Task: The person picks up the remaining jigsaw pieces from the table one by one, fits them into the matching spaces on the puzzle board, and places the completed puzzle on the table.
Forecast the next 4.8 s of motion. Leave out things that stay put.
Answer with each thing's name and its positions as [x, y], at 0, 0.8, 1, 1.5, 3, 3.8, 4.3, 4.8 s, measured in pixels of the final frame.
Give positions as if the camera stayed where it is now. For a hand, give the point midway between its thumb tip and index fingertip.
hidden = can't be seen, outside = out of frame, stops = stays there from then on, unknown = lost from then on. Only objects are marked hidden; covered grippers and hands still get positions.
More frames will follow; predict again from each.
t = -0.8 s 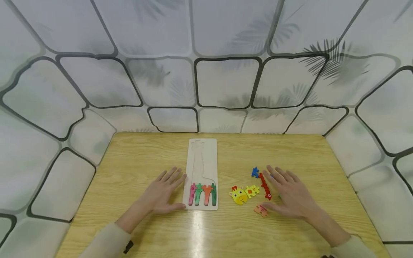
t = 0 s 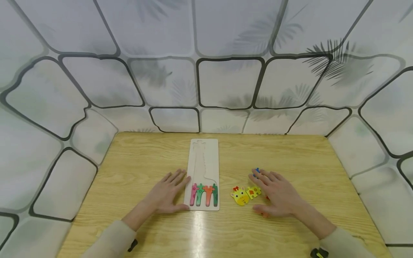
right hand: [251, 190] [241, 195] [240, 195] [239, 194] [237, 194] [237, 193] [238, 193] [236, 188]

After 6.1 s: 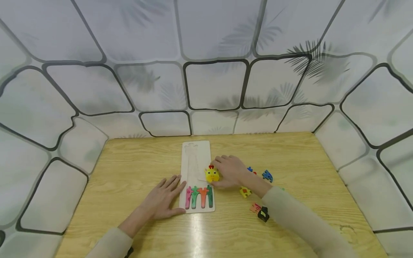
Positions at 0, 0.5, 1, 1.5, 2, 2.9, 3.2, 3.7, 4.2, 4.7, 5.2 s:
yellow giraffe head puzzle piece: [212, 174] [207, 171] [201, 168] [199, 163] [196, 161] [194, 155] [193, 154] [193, 153] [192, 153] stops
right hand: [211, 174] [205, 171] [200, 167] [198, 162] [195, 160] [192, 154] [192, 153] [191, 152] [190, 150] stops

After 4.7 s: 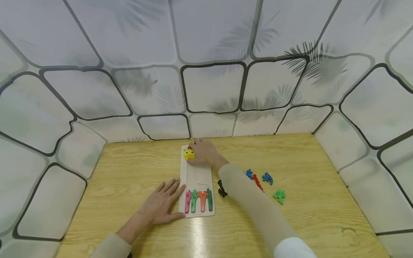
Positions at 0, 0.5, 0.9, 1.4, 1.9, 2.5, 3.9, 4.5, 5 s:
right hand: [188, 152] [188, 151] [189, 151] [189, 151] [194, 150] [198, 151] [208, 166] [213, 167] [218, 169]

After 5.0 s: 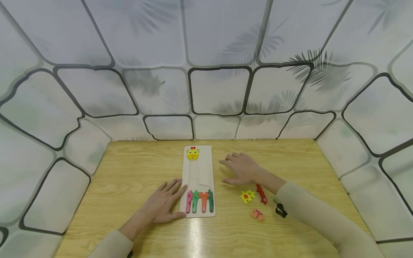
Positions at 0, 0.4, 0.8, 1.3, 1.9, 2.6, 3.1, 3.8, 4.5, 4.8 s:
right hand: [221, 170] [226, 172] [233, 171] [240, 171] [245, 175] [248, 178] stops

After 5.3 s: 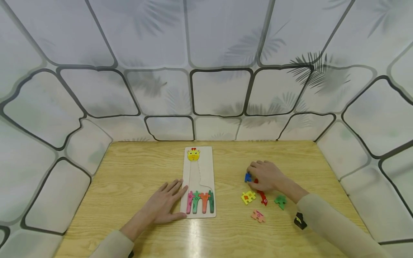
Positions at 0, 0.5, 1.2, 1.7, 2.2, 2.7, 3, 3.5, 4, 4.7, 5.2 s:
small blue puzzle piece: [248, 178] [243, 177] [234, 176] [229, 175] [224, 175] [219, 176] [216, 176] [211, 175] [207, 174] [204, 171] [202, 169]
right hand: [247, 178] [242, 177] [233, 176] [228, 174] [223, 175] [219, 176] [216, 176] [211, 174] [206, 174] [203, 171] [201, 168]

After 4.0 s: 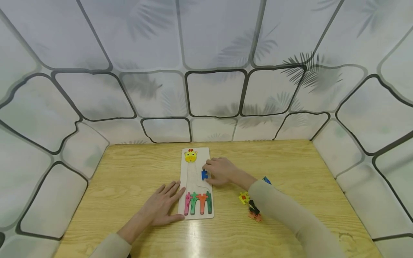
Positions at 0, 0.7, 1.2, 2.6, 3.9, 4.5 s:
small blue puzzle piece: [205, 175] [201, 172] [199, 170] [193, 166] stops
right hand: [204, 174] [200, 172] [199, 169] [193, 166] stops

